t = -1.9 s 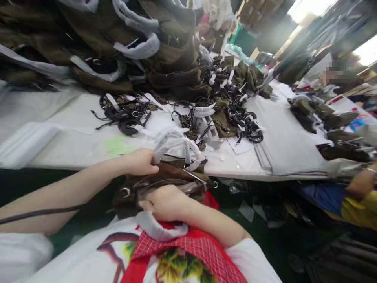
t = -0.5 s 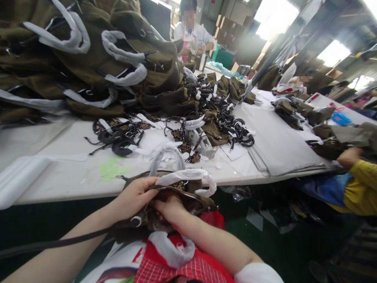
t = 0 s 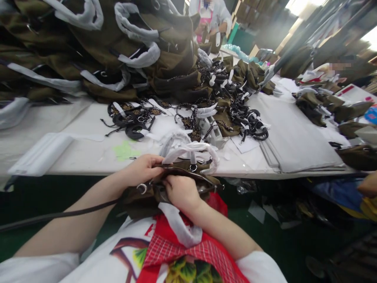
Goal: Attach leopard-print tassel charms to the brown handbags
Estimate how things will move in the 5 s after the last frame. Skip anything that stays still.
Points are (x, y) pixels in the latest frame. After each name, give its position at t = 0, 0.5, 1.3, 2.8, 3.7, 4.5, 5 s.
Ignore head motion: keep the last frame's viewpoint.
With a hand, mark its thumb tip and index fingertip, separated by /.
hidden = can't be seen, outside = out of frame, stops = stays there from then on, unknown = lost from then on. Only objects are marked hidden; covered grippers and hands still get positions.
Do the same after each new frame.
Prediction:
small green paper tag: hidden hidden (118, 153) (166, 176) hidden hidden hidden
left hand: (169, 174)/(173, 173) (160, 171)/(169, 167) (114, 154)/(110, 152) (163, 175)/(162, 178) unknown
right hand: (165, 182)/(166, 185) (174, 178)/(173, 177) (168, 189)/(165, 191) (170, 189)/(169, 182) (171, 190)/(171, 192) (174, 185)/(175, 188) (191, 188)/(189, 187)

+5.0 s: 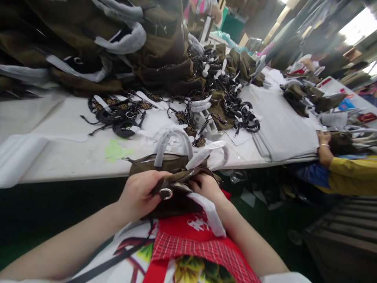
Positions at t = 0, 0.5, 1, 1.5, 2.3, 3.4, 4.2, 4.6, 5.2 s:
brown handbag with white-wrapped handles: (171, 187) (170, 185) (169, 184) (168, 186) (179, 189) (169, 186) stops
left hand: (164, 188)/(171, 179) (177, 194)/(173, 180) (177, 200)/(174, 179) (193, 174)/(191, 164) (187, 185)/(183, 188) (186, 165)/(181, 172) stops
right hand: (190, 184)/(187, 183) (187, 178)/(184, 177) (180, 189)/(173, 189) (172, 185)/(169, 184) (195, 165)/(193, 160) (209, 150)/(208, 150) (223, 155)/(218, 150) (216, 155)/(215, 153) (222, 147)/(224, 150)

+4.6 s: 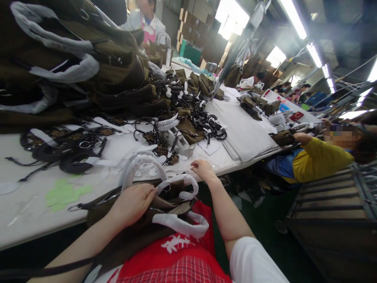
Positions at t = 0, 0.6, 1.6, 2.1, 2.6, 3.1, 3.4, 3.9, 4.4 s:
brown handbag with white-wrapped handles: (140, 222) (140, 222) (142, 213) (142, 215) (141, 217) (141, 218) (141, 218) (140, 219) (125, 222)
left hand: (156, 189)/(152, 198) (156, 190)/(153, 198) (162, 201)/(162, 200) (162, 200)/(159, 203) (155, 192)/(158, 197) (153, 187)/(158, 198) (153, 188)/(158, 199) (147, 198)/(148, 200) (120, 188)/(126, 196)
right hand: (191, 169)/(190, 168) (195, 160)/(198, 163) (163, 193)/(159, 195) (179, 189)/(171, 180) (164, 193)/(163, 197) (160, 200)/(159, 203) (158, 199)/(159, 202) (155, 192)/(153, 200) (141, 200)/(140, 209)

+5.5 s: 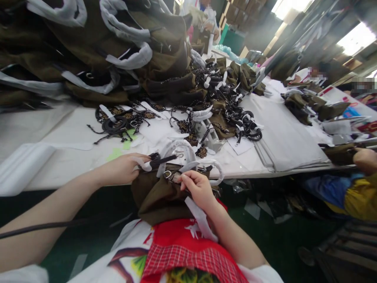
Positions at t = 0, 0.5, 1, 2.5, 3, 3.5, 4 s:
brown handbag with white-wrapped handles: (168, 195) (171, 196) (172, 196) (171, 196) (173, 199) stops
coiled black shoulder strap: (152, 162) (159, 163) (166, 163) (155, 159) stops
left hand: (139, 171)/(153, 166) (180, 160)/(174, 162) (173, 165)/(171, 166) (177, 172)/(176, 173) (183, 174)/(180, 179) (183, 177)/(181, 180) (183, 179)/(182, 183)
right hand: (182, 176)/(179, 182) (184, 174)/(180, 181) (184, 176)/(182, 184) (180, 177)/(178, 184) (188, 177)/(188, 175) (186, 181)/(180, 178) (184, 184)/(180, 183)

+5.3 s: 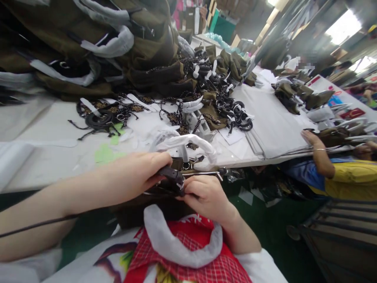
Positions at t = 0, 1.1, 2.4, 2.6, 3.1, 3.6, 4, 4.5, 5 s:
brown handbag with white-wrapped handles: (162, 197) (163, 188) (157, 190) (158, 191) (159, 189) (157, 182) (160, 186) stops
coiled black shoulder strap: (171, 178) (175, 200) hidden hidden hidden hidden hidden hidden hidden
leopard-print tassel charm: (192, 145) (192, 145) (192, 145) (192, 145) (192, 145) (206, 138) (209, 159) (197, 186) (196, 189)
left hand: (157, 173)/(158, 170) (162, 218)/(162, 221) (175, 171)/(172, 175) (169, 178)/(166, 179) (162, 178)/(165, 175) (182, 209)/(182, 209) (203, 178)/(200, 172) (208, 178)/(203, 185) (208, 179)/(203, 187)
right hand: (177, 196)/(184, 200) (190, 181)/(182, 171) (211, 164)/(208, 165) (206, 164)/(203, 167) (195, 134)/(193, 132) (217, 129)/(210, 125) (223, 166)/(210, 153) (215, 186)/(213, 169) (207, 189)/(204, 178)

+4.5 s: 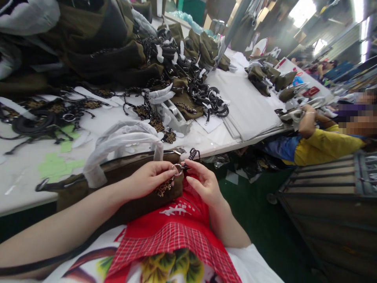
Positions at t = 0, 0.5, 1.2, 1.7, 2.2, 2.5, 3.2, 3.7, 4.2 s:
leopard-print tassel charm: (168, 182) (169, 186) (177, 180) (181, 186) (176, 161) (163, 154) (158, 157) hidden hidden
left hand: (179, 172)/(176, 179) (179, 173)/(177, 181) (172, 177)/(177, 172) (172, 168)/(169, 172) (163, 148)/(153, 150) (158, 144)/(151, 153) (156, 153)/(153, 158) (160, 156)/(153, 163) (159, 154)/(152, 164)
right hand: (187, 178)/(185, 162) (180, 183)/(176, 173) (181, 175)/(178, 186) (183, 171)/(183, 182) (176, 163)/(176, 173) (163, 158)/(163, 164) (157, 162)/(158, 166) (156, 165)/(158, 168) (154, 167)/(156, 173)

